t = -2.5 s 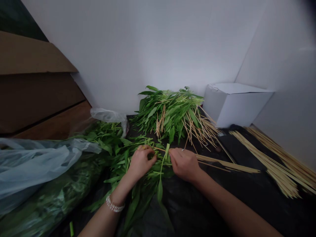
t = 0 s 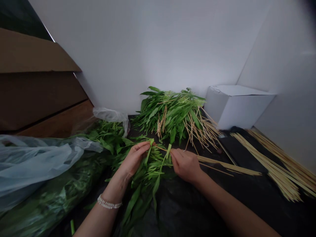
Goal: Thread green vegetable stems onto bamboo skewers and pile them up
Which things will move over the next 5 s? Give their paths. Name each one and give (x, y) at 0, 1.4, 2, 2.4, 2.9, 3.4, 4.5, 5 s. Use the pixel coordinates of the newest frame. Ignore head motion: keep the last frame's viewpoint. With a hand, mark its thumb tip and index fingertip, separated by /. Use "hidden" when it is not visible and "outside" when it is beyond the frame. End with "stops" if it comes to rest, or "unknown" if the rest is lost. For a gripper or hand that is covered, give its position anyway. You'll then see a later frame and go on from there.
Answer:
leafy green stem: (146, 161) (147, 164) (147, 166) (150, 167) (157, 168) (161, 168) hidden hidden
left hand: (151, 145)/(153, 143) (156, 149)/(153, 146) (154, 147)/(153, 144) (155, 148)/(153, 146) (163, 155)/(161, 152) (154, 152)/(157, 150) (152, 144)/(152, 140) (156, 147)/(155, 142)

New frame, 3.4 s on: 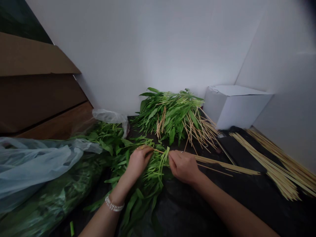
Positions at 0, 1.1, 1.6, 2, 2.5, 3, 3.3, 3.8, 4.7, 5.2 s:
leafy green stem: hidden (146, 150) (149, 152) (149, 151) (150, 153) (151, 155) (152, 155) (153, 157) (154, 157) (157, 159)
left hand: (153, 152)/(157, 151) (151, 145)/(151, 141) (154, 148)/(154, 143) (153, 146)/(154, 143) (154, 148)/(154, 145) (156, 151)/(154, 148) (156, 151)/(155, 149) (157, 152)/(156, 150) (158, 154)/(157, 151) (160, 157)/(159, 154)
right hand: (171, 156)/(172, 161) (171, 155)/(169, 157) (171, 155)/(168, 154) (171, 155)/(168, 154) (170, 156)/(168, 155) (170, 158)/(167, 157) (170, 158)/(167, 157) (170, 158)/(166, 157) (171, 159)/(166, 158) (170, 160)/(165, 160)

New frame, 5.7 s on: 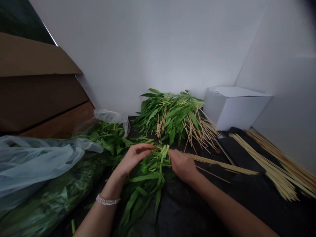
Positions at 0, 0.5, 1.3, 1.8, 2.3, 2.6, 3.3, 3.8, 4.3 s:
bamboo skewer with green stems: (169, 154) (169, 154) (169, 154) (169, 154) (168, 155) (168, 156) (172, 152) (182, 146) (179, 148)
leafy green stem: hidden (144, 149) (148, 155) (148, 155) (151, 157) (151, 157) (157, 154) (159, 147) (157, 153)
left hand: (153, 152)/(155, 149) (147, 144)/(148, 141) (153, 149)/(152, 145) (154, 149)/(152, 146) (157, 151)/(154, 149) (156, 151)/(155, 149) (159, 153)/(160, 147) (150, 154)/(153, 141) (139, 141)/(137, 131)
right hand: (171, 155)/(168, 154) (171, 155)/(168, 154) (170, 156)/(167, 155) (170, 156)/(167, 155) (170, 157)/(166, 156) (169, 157)/(165, 156) (174, 153)/(170, 152) (183, 147)/(179, 144) (180, 151)/(176, 148)

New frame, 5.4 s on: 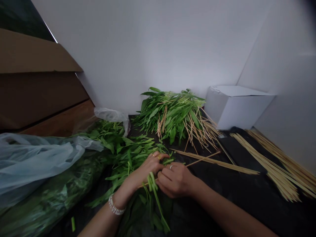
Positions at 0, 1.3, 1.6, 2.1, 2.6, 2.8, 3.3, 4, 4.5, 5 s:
bamboo skewer with green stems: (159, 180) (168, 152) (168, 152) (168, 152) (168, 152) (168, 153) (168, 154) (167, 154) (167, 154) (166, 173)
leafy green stem: hidden (149, 147) (151, 148) (149, 148) (149, 149) (151, 150) (152, 152) (153, 155) (153, 155) (150, 179)
right hand: (158, 182)/(163, 181) (172, 155)/(167, 151) (172, 155)/(167, 150) (172, 155)/(167, 150) (172, 155)/(167, 151) (171, 156)/(167, 152) (172, 157)/(166, 153) (171, 158)/(165, 157) (171, 157)/(166, 156) (168, 176)/(165, 176)

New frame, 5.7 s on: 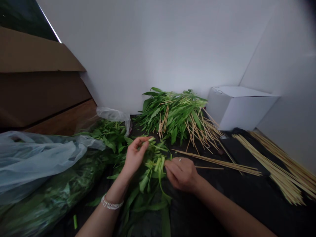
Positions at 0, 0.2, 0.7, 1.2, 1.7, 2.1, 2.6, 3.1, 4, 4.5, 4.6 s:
bamboo skewer with green stems: (167, 165) (168, 155) (170, 152) (170, 153) (170, 153) (170, 153) (170, 153) (169, 154) (167, 151) (151, 138) (152, 137)
leafy green stem: (148, 144) (148, 144) (151, 147) (151, 147) (152, 147) (152, 147) (152, 148) (154, 150) (149, 149) (118, 130) (119, 130)
left hand: (152, 143)/(152, 141) (149, 140)/(150, 138) (155, 145)/(155, 140) (156, 146)/(157, 141) (156, 145)/(157, 141) (156, 145)/(157, 141) (155, 145)/(155, 142) (157, 148)/(158, 145) (162, 154)/(160, 144) (129, 133)/(127, 129) (125, 132)/(130, 130)
right hand: (168, 169)/(164, 166) (170, 160)/(166, 156) (173, 155)/(169, 152) (172, 155)/(168, 152) (173, 155)/(168, 152) (173, 155)/(168, 152) (173, 156)/(168, 153) (172, 157)/(168, 154) (172, 156)/(168, 149) (176, 149)/(173, 146) (178, 148)/(174, 145)

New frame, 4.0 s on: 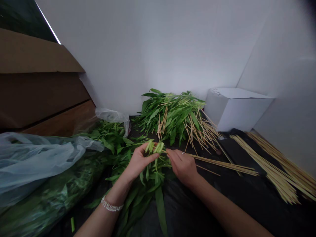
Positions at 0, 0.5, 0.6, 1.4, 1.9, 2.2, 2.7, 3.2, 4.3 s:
bamboo skewer with green stems: (166, 152) (150, 139) (151, 138) (201, 107) (201, 107) hidden hidden hidden hidden
leafy green stem: (147, 150) (117, 131) (118, 131) hidden hidden hidden hidden hidden hidden
bare bamboo skewer: hidden hidden hidden hidden hidden (208, 161) (207, 161) (198, 160) (196, 161)
left hand: (160, 155)/(159, 145) (128, 134)/(126, 130) (124, 133)/(128, 131) (150, 143)/(152, 139) (152, 145)/(154, 141) (154, 148)/(157, 146) (163, 168)/(165, 165) (145, 143)/(147, 137) (141, 140)/(142, 138)
right hand: (170, 156)/(166, 150) (174, 150)/(172, 146) (176, 148)/(173, 146) (204, 130)/(205, 122) (206, 131)/(207, 121) (186, 139)/(184, 139) (187, 154)/(186, 155) (176, 150)/(174, 151) (173, 151)/(167, 147)

